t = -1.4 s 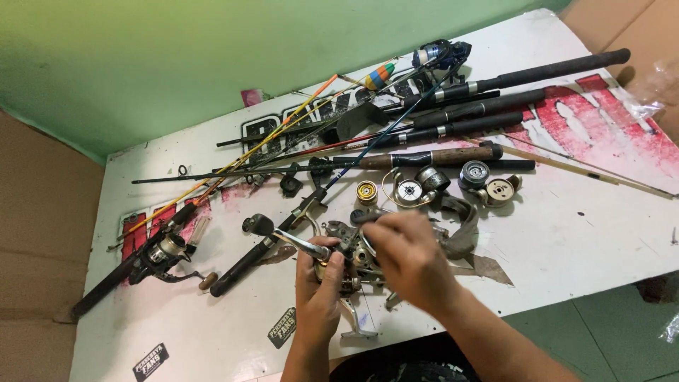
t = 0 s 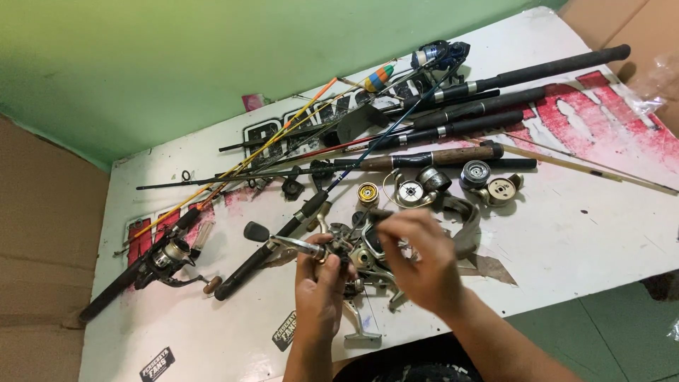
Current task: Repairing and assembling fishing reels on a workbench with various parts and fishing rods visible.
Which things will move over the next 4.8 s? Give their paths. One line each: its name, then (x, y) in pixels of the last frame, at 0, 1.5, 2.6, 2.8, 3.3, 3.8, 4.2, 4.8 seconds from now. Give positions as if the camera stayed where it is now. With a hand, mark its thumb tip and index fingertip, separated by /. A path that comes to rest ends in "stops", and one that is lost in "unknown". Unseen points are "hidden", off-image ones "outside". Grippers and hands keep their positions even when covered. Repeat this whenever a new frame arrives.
reel body with crank handle: (331, 255) (339, 244) stops
folded brown sandpaper: (382, 216) (379, 232) (359, 224) (357, 220) (360, 218) (356, 223) (364, 216) (364, 216)
left hand: (337, 260)/(328, 237) (336, 246)/(342, 229) (340, 245)/(341, 230) stops
right hand: (381, 233)/(380, 229) (368, 239)/(375, 221) (364, 241)/(365, 233) (364, 240)/(356, 232) (357, 241)/(351, 233) (353, 243)/(346, 239) (362, 235)/(355, 230) (364, 235)/(358, 232)

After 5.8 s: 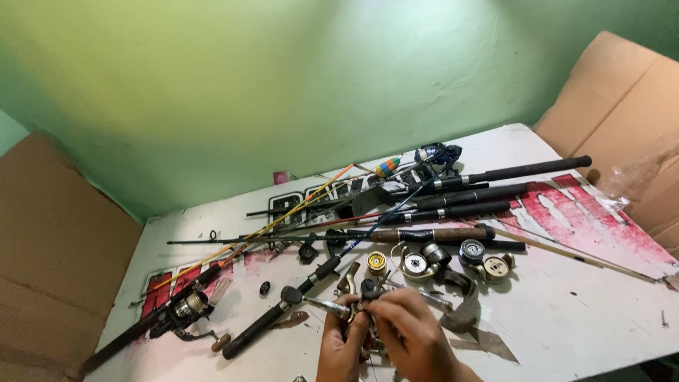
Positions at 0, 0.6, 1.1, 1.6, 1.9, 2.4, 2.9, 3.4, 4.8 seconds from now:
reel body with crank handle: (355, 311) (356, 311) (342, 310) (350, 316) (349, 322) (355, 321) (343, 329) (348, 332) (343, 338)
folded brown sandpaper: (366, 303) (382, 284) (404, 288) (375, 285) (387, 290) (399, 300) (402, 300) (377, 298) (422, 295)
left hand: (364, 318)/(361, 298) (356, 316)/(356, 298) (351, 312)/(345, 290) (363, 319)/(356, 299) (364, 330)/(356, 305) (374, 334)/(342, 304) (361, 331)/(338, 303) (372, 336)/(347, 307) (366, 338)/(342, 308)
right hand: (374, 316)/(369, 308) (381, 304)/(376, 296) (406, 292)/(404, 263) (371, 303)/(366, 300) (391, 296)/(384, 289) (389, 298)/(385, 302) (395, 315)/(391, 296) (384, 315)/(373, 303) (407, 290)/(406, 282)

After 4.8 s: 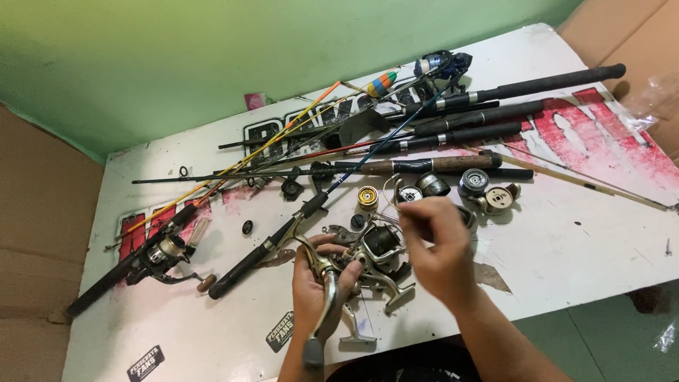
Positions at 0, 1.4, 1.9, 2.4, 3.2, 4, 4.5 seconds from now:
reel body with crank handle: (332, 267) (324, 264) (334, 268) (322, 269) (342, 241) (330, 235) (336, 238)
folded brown sandpaper: (418, 226) hidden hidden (432, 250) stops
grey cleaning rag: (467, 223) (467, 223) (467, 223) (452, 248) (378, 220) (370, 243) (382, 237)
left hand: (356, 268)/(331, 237) (314, 255)/(325, 239) (334, 255)/(345, 249) (302, 254)/(326, 250) (331, 236)/(351, 225) (318, 234)/(341, 221) (323, 233)/(347, 232)
right hand: (403, 220)/(401, 212) (376, 263)/(379, 233) (403, 225)/(397, 225) (452, 243)/(451, 221) (363, 234)/(354, 223) (353, 250)/(345, 228) (354, 235)/(349, 221)

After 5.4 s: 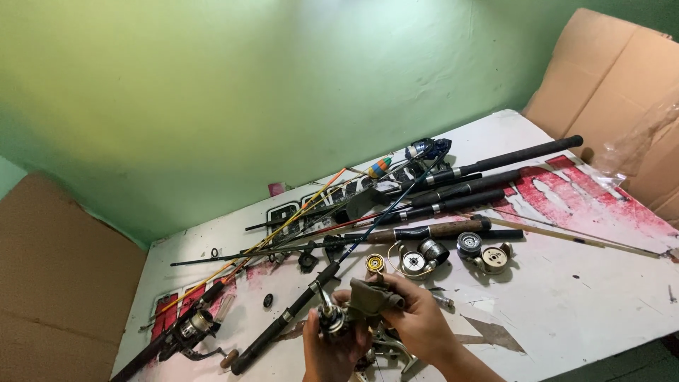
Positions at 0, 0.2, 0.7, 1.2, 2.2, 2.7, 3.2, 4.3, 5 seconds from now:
reel body with crank handle: (334, 320) (340, 306) (342, 313) (344, 321) (468, 279) (468, 287) (446, 292) (426, 276) (426, 276)
grey cleaning rag: (370, 297) (377, 293) (371, 293) (375, 302) (485, 263) (482, 271) (456, 297) (439, 285) (439, 285)
silver spinning reel with bail wire: (384, 342) (384, 342) (384, 342) (384, 342) (384, 342) (384, 342) (384, 342) (351, 322) (331, 312)
black spool with silver rim: (382, 312) (382, 312) (382, 312) (382, 312) (382, 312) (382, 312) (382, 312) (360, 302) (329, 293)
left hand: (309, 307)/(353, 294) (314, 298)/(347, 301) (361, 314)/(354, 298) (363, 323)/(356, 304) (339, 324)/(339, 309) (347, 326)/(345, 312) (329, 326)/(328, 315) (376, 329)/(349, 296) (339, 323)/(314, 294)
right hand: (376, 309)/(366, 280) (387, 301)/(381, 271) (376, 300)/(385, 273) (375, 313)/(371, 300) (489, 268)/(476, 269) (491, 288)/(485, 284) (466, 303)/(458, 273) (381, 321)/(374, 294) (363, 314)/(365, 274)

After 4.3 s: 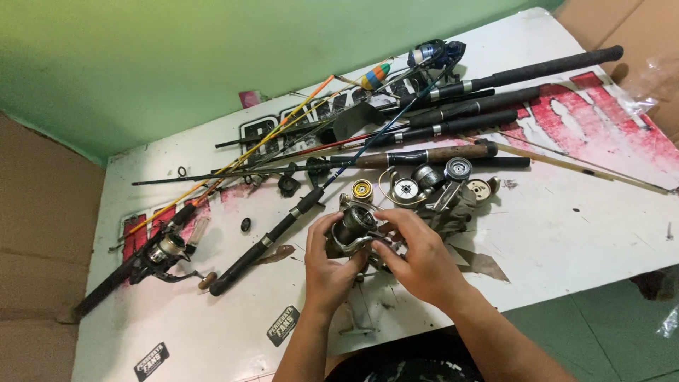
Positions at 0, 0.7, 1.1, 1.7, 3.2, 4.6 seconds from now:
silver spinning reel with bail wire: (345, 242) (322, 232) (325, 242) (320, 240) (323, 242) (316, 242)
black spool with silver rim: (356, 223) (323, 212) (329, 223) (325, 221) (334, 219) (370, 207)
left hand: (370, 248)/(344, 214) (331, 241)/(305, 210) (345, 255)/(299, 210) (355, 244)/(300, 202) (353, 245)/(337, 215) (317, 240)/(284, 213)
right hand: (378, 242)/(373, 214) (360, 236)/(366, 193) (362, 229)/(360, 221) (361, 240)/(353, 244) (352, 226)/(352, 222) (380, 220)/(382, 188)

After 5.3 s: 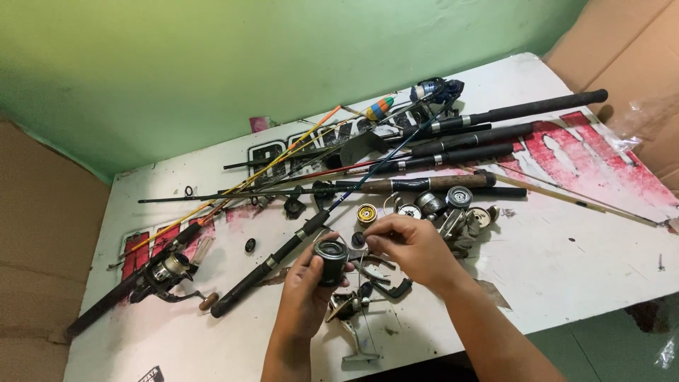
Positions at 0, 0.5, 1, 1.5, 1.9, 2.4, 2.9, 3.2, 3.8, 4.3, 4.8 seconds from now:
black spool with silver rim: (330, 261) (312, 257) (309, 251) (333, 261) (338, 263) (363, 243) (374, 235) (383, 244) (387, 247) (376, 247) (358, 252)
gold spool: (366, 214) (375, 218) (384, 222) (380, 229) (397, 228) (413, 218) (421, 225) (418, 228) (416, 228) hidden hidden
left hand: (321, 258)/(335, 235) (296, 251)/(316, 233) (289, 244)/(313, 226) (326, 260)/(342, 232) (333, 264)/(345, 234) (381, 252)/(358, 219) (383, 251)/(372, 216) (391, 260)/(380, 229) (357, 264)/(369, 240) (373, 269)/(369, 226) (367, 276)/(352, 236)
right hand: (370, 245)/(363, 237) (374, 231)/(359, 213) (394, 218)/(382, 202) (351, 242)/(337, 199) (362, 228)/(364, 234) (378, 208)/(382, 217) (394, 214)/(397, 220) (390, 217)/(392, 223) (390, 220)/(391, 224) (380, 250)/(384, 252) (383, 259)/(386, 263)

